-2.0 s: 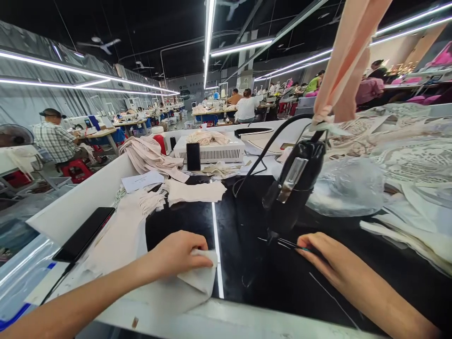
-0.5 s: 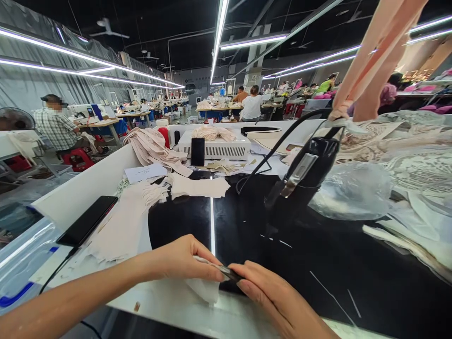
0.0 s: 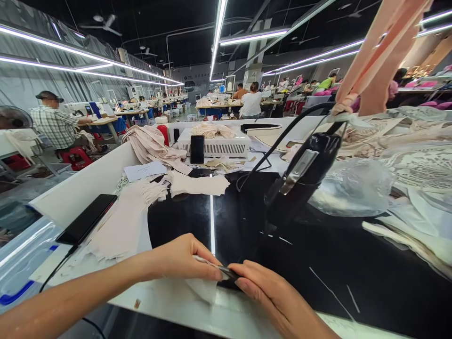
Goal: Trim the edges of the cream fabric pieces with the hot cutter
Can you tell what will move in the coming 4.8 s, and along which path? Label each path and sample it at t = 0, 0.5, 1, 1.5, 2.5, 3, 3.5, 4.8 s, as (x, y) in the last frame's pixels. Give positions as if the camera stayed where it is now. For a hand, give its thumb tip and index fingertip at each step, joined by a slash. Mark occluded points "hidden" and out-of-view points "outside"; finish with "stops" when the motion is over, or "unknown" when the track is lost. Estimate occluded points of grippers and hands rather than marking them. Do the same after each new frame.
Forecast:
teal thread snips: (232, 274) (232, 275) (229, 276) (228, 276) (281, 265) (301, 261) (333, 281) hidden
cream fabric piece: (205, 285) (206, 286) (208, 290) (207, 292) (215, 289) (212, 281) (209, 281) (193, 244)
left hand: (225, 281)/(229, 279) (225, 282)/(230, 282) (229, 289)/(232, 290) (229, 291)/(230, 294) (235, 290)/(235, 287) (232, 270)/(229, 272) (221, 236)/(209, 250) (183, 214)/(175, 230)

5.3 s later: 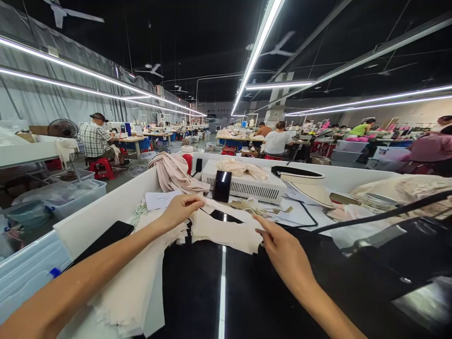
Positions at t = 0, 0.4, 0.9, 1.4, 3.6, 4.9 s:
cream fabric piece: (226, 211) (221, 231) (227, 234) (226, 234) stops
cream fabric piece: hidden hidden hidden hidden (197, 304) outside
left hand: (204, 205)/(204, 210) (198, 231)/(204, 232) (211, 219)/(215, 220) (210, 233)/(211, 222) (213, 268)/(200, 276) outside
right hand: (263, 230)/(246, 217) (260, 244)/(239, 234) (265, 249)/(241, 236) (267, 253)/(241, 234) (205, 315)/(191, 311) outside/(355, 319)

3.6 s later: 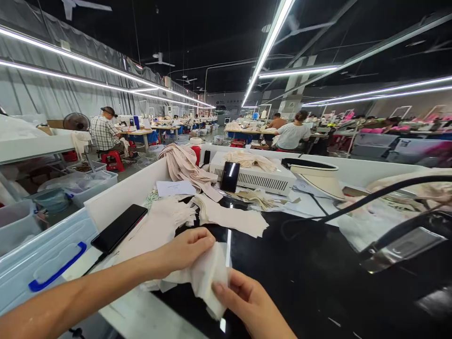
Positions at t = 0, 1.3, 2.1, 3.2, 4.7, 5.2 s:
black hot cutter: (403, 254) (403, 254) (334, 236) (331, 235) (331, 237) (338, 235)
cream fabric piece: (206, 270) (226, 309) (213, 309) (208, 297) (206, 296) (206, 295)
left hand: (221, 243)/(209, 250) outside/(255, 336) (263, 328)/(250, 328) (261, 332)/(256, 333) (263, 338)/(261, 310) (265, 334)/(260, 309)
right hand: (214, 276)/(200, 277) (358, 330)/(354, 296) (294, 234)/(309, 236) (293, 232)/(296, 219) (287, 233)/(293, 222) (294, 231)/(297, 220)

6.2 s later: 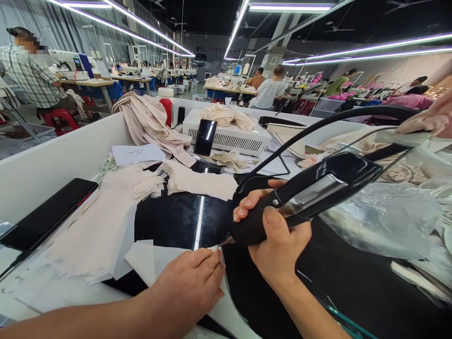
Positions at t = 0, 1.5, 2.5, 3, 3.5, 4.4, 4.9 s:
black hot cutter: (305, 198) (407, 250) (430, 270) (436, 277) (407, 278) (349, 234) (372, 243)
cream fabric piece: (173, 262) (171, 249) stops
left hand: (226, 282)/(224, 263) (232, 287)/(231, 279) (227, 287)/(228, 282) (228, 292)/(226, 285) (215, 287)/(218, 287) (215, 289)/(219, 281) (215, 288)/(219, 283)
right hand: (259, 200)/(270, 185) (327, 254)/(324, 219) (334, 266)/(327, 231) (327, 278)/(328, 237) (345, 283)/(334, 236) (284, 239)/(293, 213) (301, 243)/(308, 217)

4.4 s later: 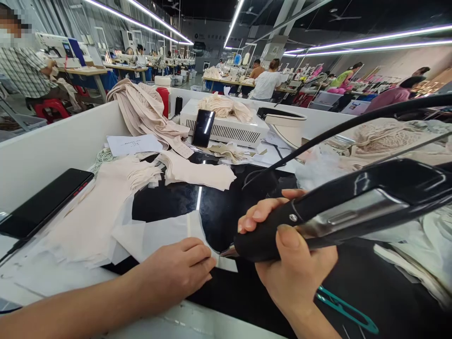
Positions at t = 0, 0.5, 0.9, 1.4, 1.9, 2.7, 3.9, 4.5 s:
black hot cutter: (343, 212) (363, 219) (383, 235) (377, 231) (373, 231) (368, 231) hidden (334, 204)
cream fabric piece: (168, 235) (170, 235) (169, 234) (168, 233) (167, 233) (167, 233) (195, 236) (184, 271)
left hand: (212, 271)/(215, 264) (212, 270)/(215, 266) (211, 270)/(217, 263) (212, 271)/(218, 266) (212, 272)/(218, 261) (213, 271)/(216, 264) (178, 244)/(184, 251) (208, 257)/(222, 234)
right hand: (280, 219)/(289, 196) (296, 222)/(303, 200) (308, 247)/(304, 212) (299, 246)/(301, 210) (291, 242)/(297, 209) (293, 235)/(299, 209) unknown

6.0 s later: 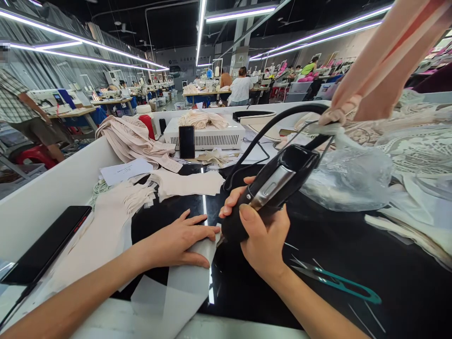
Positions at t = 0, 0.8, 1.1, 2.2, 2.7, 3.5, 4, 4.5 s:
black hot cutter: (271, 188) (262, 185) (263, 186) (259, 198) (262, 203) (269, 212) (282, 234) (273, 220)
cream fabric piece: (188, 285) (184, 286) (185, 287) (184, 285) (210, 233) (186, 276) (184, 280) (183, 283)
left hand: (207, 269)/(215, 248) (205, 269)/(216, 243) (205, 269)/(216, 244) (204, 268)/(219, 240) (207, 254)/(199, 244) (186, 248)/(201, 246) stops
right hand: (233, 200)/(245, 186) (226, 196)/(239, 184) (226, 196)/(239, 185) (222, 214)/(229, 194) unknown

